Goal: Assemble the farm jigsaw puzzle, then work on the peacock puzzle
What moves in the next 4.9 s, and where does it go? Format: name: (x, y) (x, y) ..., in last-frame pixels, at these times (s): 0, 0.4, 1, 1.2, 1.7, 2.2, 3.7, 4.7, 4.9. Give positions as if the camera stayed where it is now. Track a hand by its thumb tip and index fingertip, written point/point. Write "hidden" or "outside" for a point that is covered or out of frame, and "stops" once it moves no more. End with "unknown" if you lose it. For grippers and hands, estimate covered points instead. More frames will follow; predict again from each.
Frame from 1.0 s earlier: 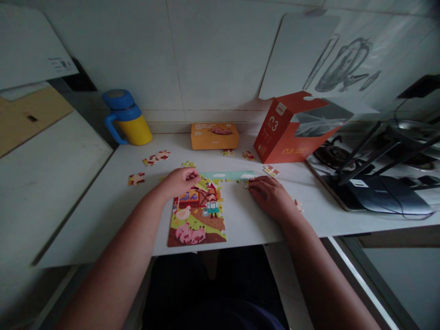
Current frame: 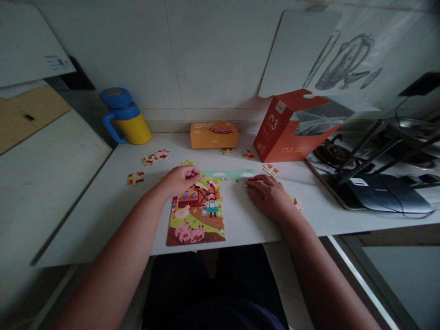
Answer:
green meadow puzzle piece: (203, 183) (210, 184) (224, 187) (230, 191) (236, 188) (237, 187) stops
left hand: (204, 178)/(200, 179) (208, 179)/(204, 179) (222, 187)/(216, 184) (228, 192)/(223, 188) (227, 189)/(225, 185) (220, 185)/(219, 187) (218, 185)/(217, 188) (215, 182)/(213, 185) (207, 177)/(206, 180)
right hand: (250, 190)/(246, 183) (250, 191)/(246, 181) (241, 196)/(239, 181) (235, 202)/(234, 184) (240, 196)/(238, 181) (247, 192)/(240, 182) (243, 191)/(240, 182) (248, 189)/(241, 187) (257, 188)/(252, 184)

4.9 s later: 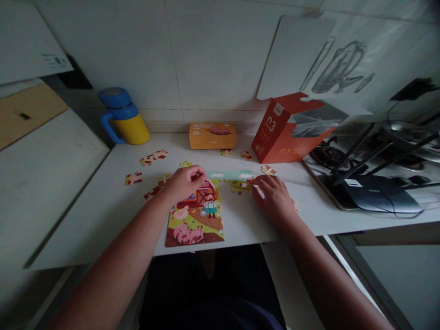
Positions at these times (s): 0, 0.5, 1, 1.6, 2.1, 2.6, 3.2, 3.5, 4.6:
green puzzle piece with pink cow snout: (296, 204) (286, 204) (268, 201) (243, 198) (242, 198) (238, 205) (226, 212) (224, 212) (222, 213)
left hand: (206, 177)/(205, 180) (192, 169)/(191, 171) (194, 173)/(194, 175) (195, 174)/(195, 177) (196, 174)/(195, 177) (196, 175)/(195, 178) (197, 176)/(196, 179) (197, 177)/(195, 180) (147, 180)/(133, 177)
right hand: (255, 189)/(251, 184) (293, 211)/(293, 206) unknown

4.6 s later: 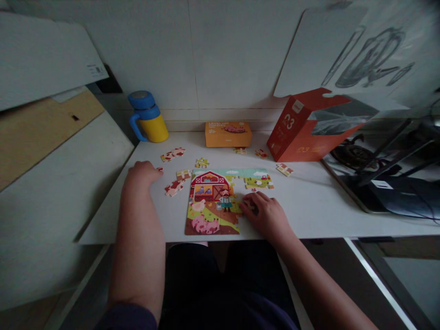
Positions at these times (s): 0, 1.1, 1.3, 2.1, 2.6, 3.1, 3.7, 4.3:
cow-legs puzzle piece: (159, 171) (159, 176) (159, 177) (206, 172) (230, 179) (243, 189) (251, 192) (277, 199)
right hand: (243, 204)/(245, 202) (243, 204)/(245, 202) (243, 205)/(244, 202) (240, 208)/(238, 202) (244, 205)/(242, 199) (250, 199)/(248, 200) (258, 194)/(257, 193) (282, 201)/(284, 198)

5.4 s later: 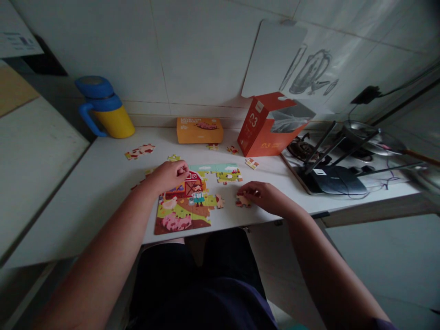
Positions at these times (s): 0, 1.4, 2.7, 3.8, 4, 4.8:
brown-spotted cow puzzle piece: (137, 187) (137, 187) (185, 210) (193, 212) (199, 211) (224, 191)
left hand: (188, 175)/(187, 175) (136, 170)/(135, 172) (180, 205)/(182, 200) (189, 218)/(189, 209) (195, 213)/(195, 208) (216, 195)/(218, 189)
right hand: (246, 195)/(239, 195) (247, 203)/(246, 193) (247, 203)/(245, 195) (247, 202)/(246, 195) (247, 202)/(245, 194) (228, 204)/(225, 191)

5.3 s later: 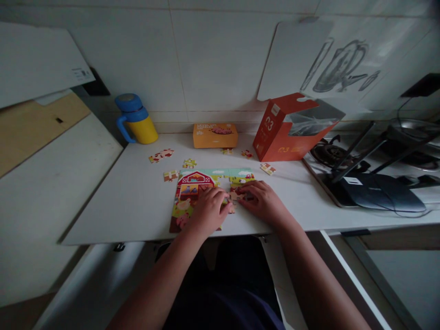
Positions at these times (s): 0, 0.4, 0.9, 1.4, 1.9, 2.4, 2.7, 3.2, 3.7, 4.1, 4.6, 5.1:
cow-patterned puzzle piece with green edge: (156, 158) (156, 158) (156, 158) (156, 158) (156, 158) (157, 157) (155, 157) (177, 159) (230, 176) (234, 184) (243, 191) (243, 195)
left hand: (231, 203)/(231, 199) (233, 207)/(235, 199) (234, 209)/(236, 199) (234, 209)/(232, 201) (227, 202)/(227, 197) (159, 160)/(154, 159) (158, 163)/(151, 162) (182, 164)/(173, 159) (229, 180)/(225, 170) (235, 188)/(227, 182) (242, 193)/(235, 191) (242, 196)/(241, 193)
right hand: (242, 200)/(239, 192) (244, 199)/(239, 192) (245, 198)/(239, 192) (244, 197)/(239, 193) (244, 197)/(239, 193) (244, 195)/(241, 193) (244, 194)/(241, 192) (255, 183)/(255, 193) (255, 183)/(255, 194) (250, 190)/(247, 189) (254, 190)/(249, 190) (251, 195)/(248, 193)

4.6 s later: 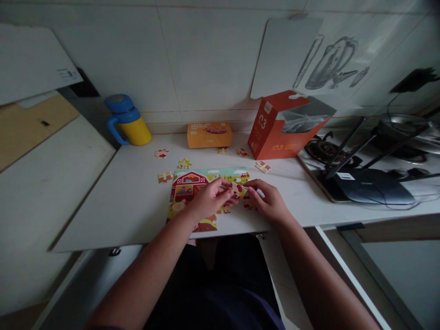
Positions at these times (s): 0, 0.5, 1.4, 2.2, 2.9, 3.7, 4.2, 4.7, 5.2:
cow-patterned puzzle piece with green edge: (237, 191) (237, 195) (257, 175) (248, 191) stops
left hand: (236, 193)/(230, 191) (236, 195)/(236, 193) (230, 193)/(232, 193) (235, 205)/(238, 198) (240, 214)/(243, 198) (240, 213)/(244, 199) (241, 212)/(249, 198) (234, 197)/(241, 193) (218, 181)/(221, 180)
right hand: (248, 190)/(244, 189) (246, 194)/(243, 193) (258, 178)/(262, 169) (253, 182)/(251, 181) (249, 184)/(246, 185) (253, 183)/(250, 183) (257, 208)/(256, 205) (265, 175)/(270, 169) (263, 172)/(269, 171)

